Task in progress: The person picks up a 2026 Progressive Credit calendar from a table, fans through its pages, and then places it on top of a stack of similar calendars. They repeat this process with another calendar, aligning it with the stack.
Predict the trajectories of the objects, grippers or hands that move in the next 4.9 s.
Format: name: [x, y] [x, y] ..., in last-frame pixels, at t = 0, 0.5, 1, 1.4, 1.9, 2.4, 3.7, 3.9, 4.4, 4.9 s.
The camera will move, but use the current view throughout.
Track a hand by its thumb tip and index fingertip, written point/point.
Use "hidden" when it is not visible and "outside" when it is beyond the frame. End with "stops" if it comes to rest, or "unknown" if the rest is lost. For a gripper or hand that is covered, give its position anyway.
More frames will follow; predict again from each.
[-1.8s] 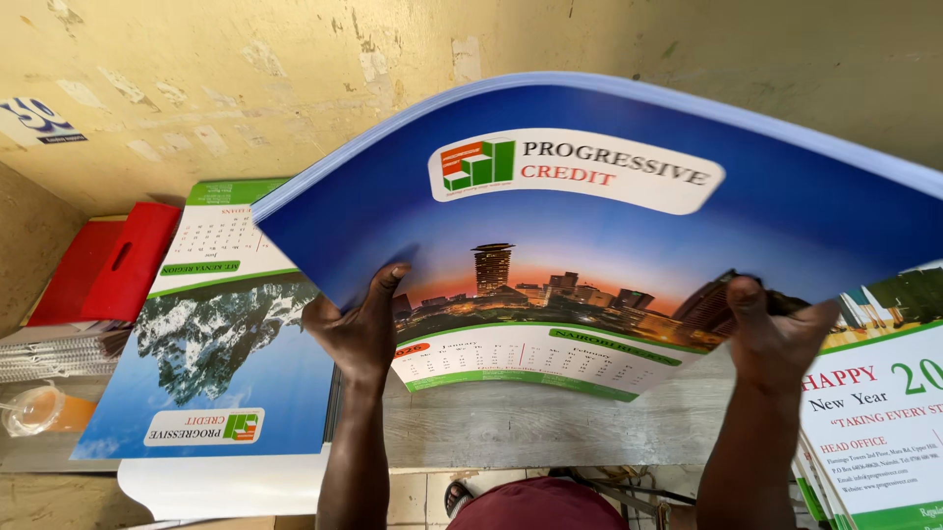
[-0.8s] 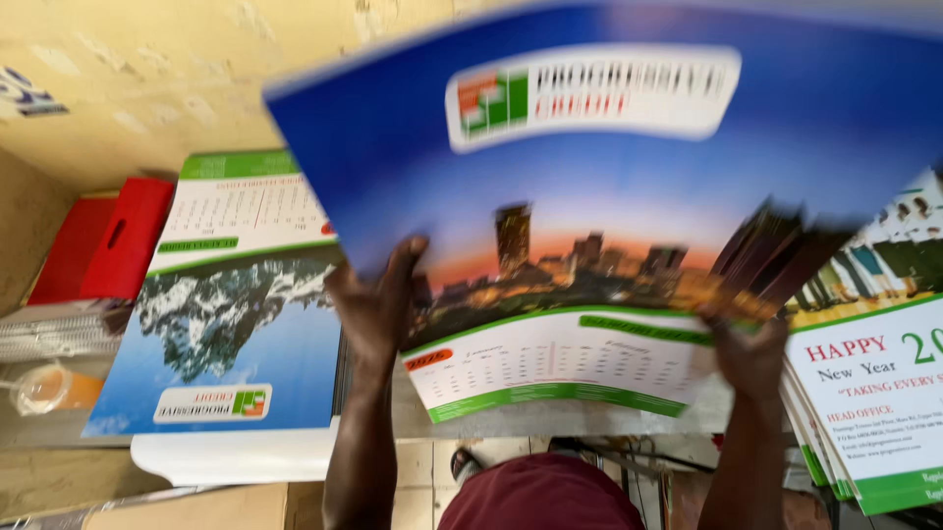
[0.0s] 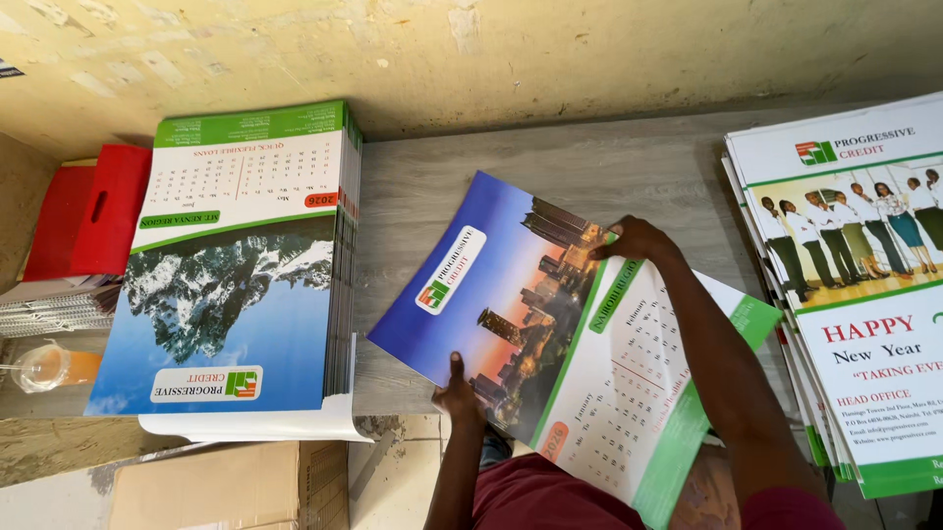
bundle of Nairobi skyline calendar sheets: [567, 327] [551, 337] [544, 338] [562, 346] [586, 355] [586, 357] [564, 284] [562, 276] [567, 303] [569, 281]
left hand: [453, 359]/[442, 392] [441, 356]/[431, 396] [442, 357]/[430, 393] [411, 354]/[399, 359] [422, 384]/[419, 374] [461, 267]/[455, 278] [354, 299]/[346, 292] [354, 276]/[344, 287] [372, 311]/[358, 302] [367, 287]/[349, 278]
right hand: [591, 258]/[610, 244] [750, 410]/[719, 470] [668, 435]/[668, 434] [690, 430]/[688, 426] [743, 389]/[743, 377] [756, 297]/[737, 298] [791, 321]/[828, 292] [797, 286]/[835, 267] [815, 345]/[840, 305] [816, 312]/[883, 288]

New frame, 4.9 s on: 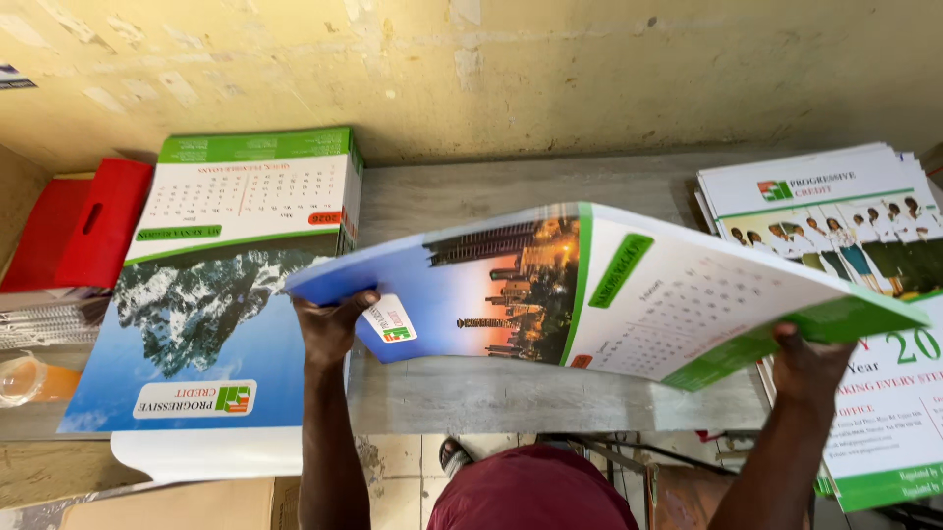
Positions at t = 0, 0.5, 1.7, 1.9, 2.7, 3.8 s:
bundle of Nairobi skyline calendar sheets: [567, 291] [577, 326] [564, 307] [571, 308] [570, 324] [570, 329]
left hand: [377, 293]/[359, 285] [378, 320]/[364, 303] [358, 308]/[335, 282] [358, 315]/[332, 285] [369, 340]/[347, 332] [389, 341]/[376, 343]
right hand: [788, 322]/[843, 302] [788, 356]/[822, 323] [790, 365]/[837, 325] [794, 356]/[851, 327] [774, 364]/[828, 319] [742, 373]/[799, 330]

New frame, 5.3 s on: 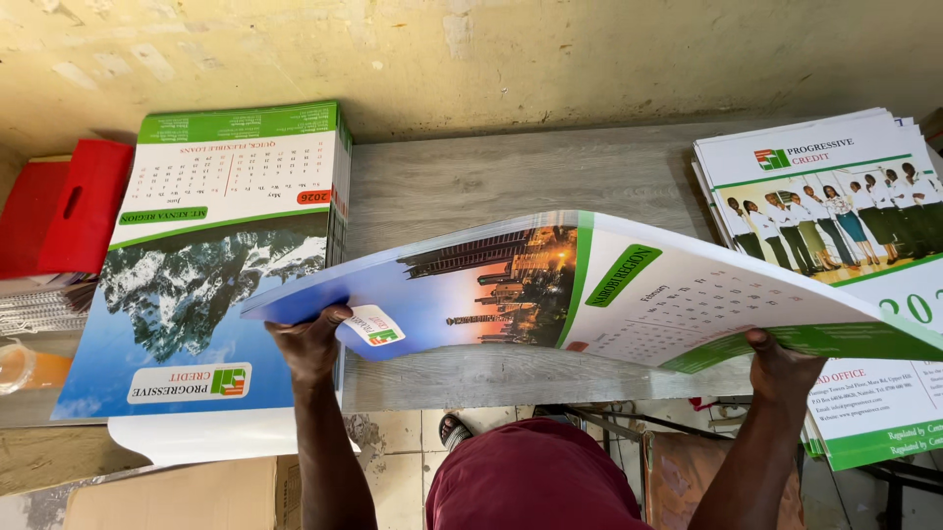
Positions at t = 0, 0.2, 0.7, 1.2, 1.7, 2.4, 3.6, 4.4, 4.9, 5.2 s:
bundle of Nairobi skyline calendar sheets: [563, 287] [558, 302] [558, 300] [556, 303] [556, 276] [537, 274] [545, 309] [572, 313] [571, 310] [533, 292]
left hand: [350, 304]/[333, 311] [360, 324]/[332, 299] [369, 310]/[357, 312] [378, 329]/[359, 329] [376, 310]/[363, 303] [463, 353]/[464, 367] [458, 380]/[459, 395] [474, 278]/[474, 297] [470, 293]/[471, 298] [419, 271]/[397, 287]
right hand: [751, 326]/[823, 292] [745, 334]/[792, 296] [740, 339]/[796, 300] [725, 337]/[754, 297] [729, 297]/[791, 278] [572, 178]/[598, 151] [598, 415]/[602, 420] [688, 318]/[666, 340] [675, 334]/[672, 350] [653, 294]/[653, 315]

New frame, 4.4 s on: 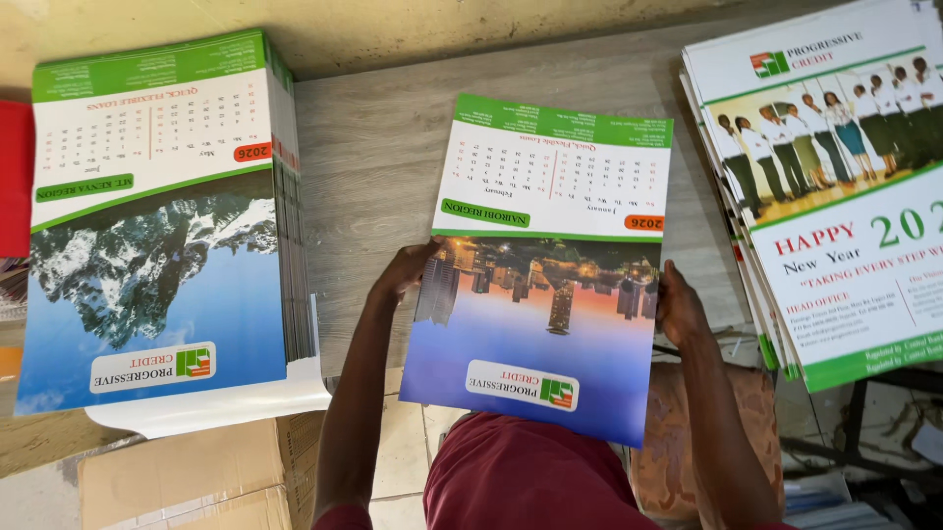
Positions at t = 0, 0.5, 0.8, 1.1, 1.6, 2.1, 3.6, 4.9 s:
bundle of Nairobi skyline calendar sheets: [545, 262] [545, 258] [498, 248] [388, 250] [203, 312] [86, 284] [84, 255] [56, 263]
left hand: [439, 233]/[442, 252] [439, 248]/[440, 253] [373, 235]/[351, 255] [222, 250]/[207, 278] [47, 339]/[64, 344] outside outside/[9, 256] outside
right hand: [665, 258]/[643, 281] [651, 274]/[648, 292] [625, 239]/[627, 260] [539, 234]/[551, 259] [336, 251]/[347, 281] [218, 241]/[230, 267] [132, 214]/[211, 205] [223, 290]/[220, 275]

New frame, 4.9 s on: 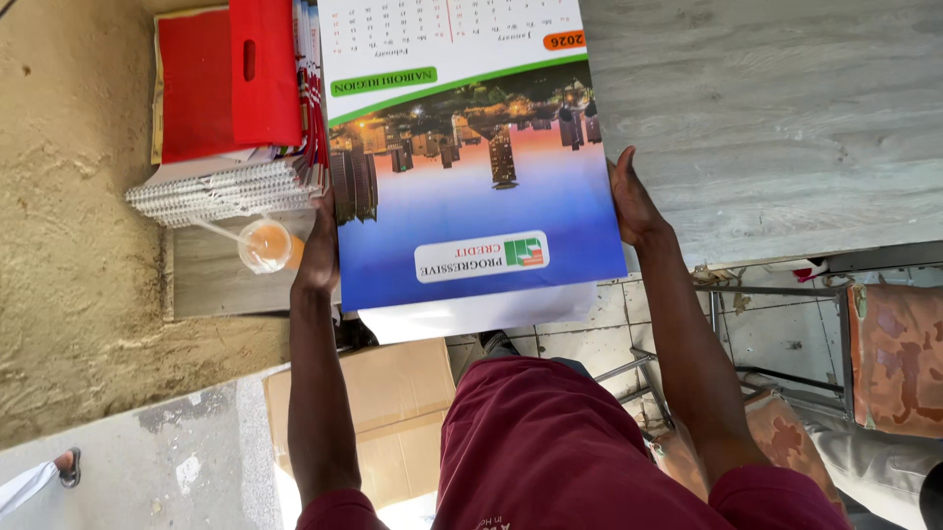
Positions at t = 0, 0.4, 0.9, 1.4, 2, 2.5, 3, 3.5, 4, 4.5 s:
bundle of Nairobi skyline calendar sheets: [464, 118] [469, 139] [462, 124] [458, 90] [453, 94] [453, 95] [459, 101] stops
left hand: [312, 178]/[335, 163] [308, 214]/[334, 188] [303, 297]/[327, 246] [305, 267]/[343, 243] [318, 269]/[342, 244] [313, 262]/[336, 235] [323, 269]/[333, 238] [330, 257]/[339, 231] [330, 259]/[338, 236] [323, 261]/[338, 235]
right hand: [637, 150]/[580, 149] [641, 166]/[574, 172] [667, 241]/[629, 211] [659, 214]/[626, 197] [645, 219]/[637, 196] [630, 219]/[625, 200] [567, 255]/[624, 217] [572, 246]/[619, 217] [561, 253]/[625, 215] [555, 249]/[627, 214]

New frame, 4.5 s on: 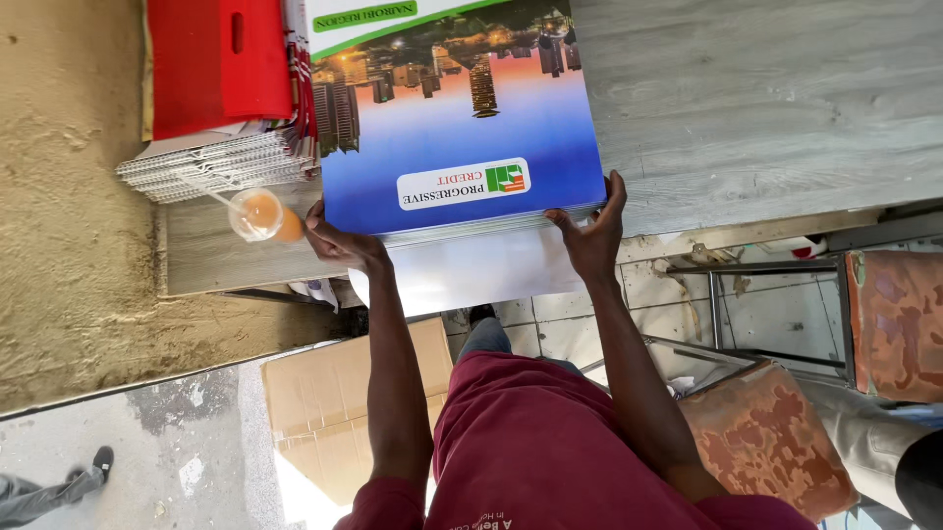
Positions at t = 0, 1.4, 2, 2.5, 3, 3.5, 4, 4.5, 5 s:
left hand: [309, 223]/[325, 201] [485, 214]/[458, 202] [300, 184]/[314, 180] [314, 171]/[334, 165] [297, 169]/[336, 157] [314, 164]/[345, 163] [292, 186]/[313, 172] [306, 228]/[311, 212] [306, 235]/[324, 215]
right hand: [543, 208]/[614, 170] [642, 232]/[631, 218] [633, 135]/[591, 134] [620, 121]/[570, 127] [613, 111]/[579, 125] [605, 119]/[594, 132] [620, 107]/[593, 124] [615, 168]/[622, 141] [611, 162]/[615, 150]

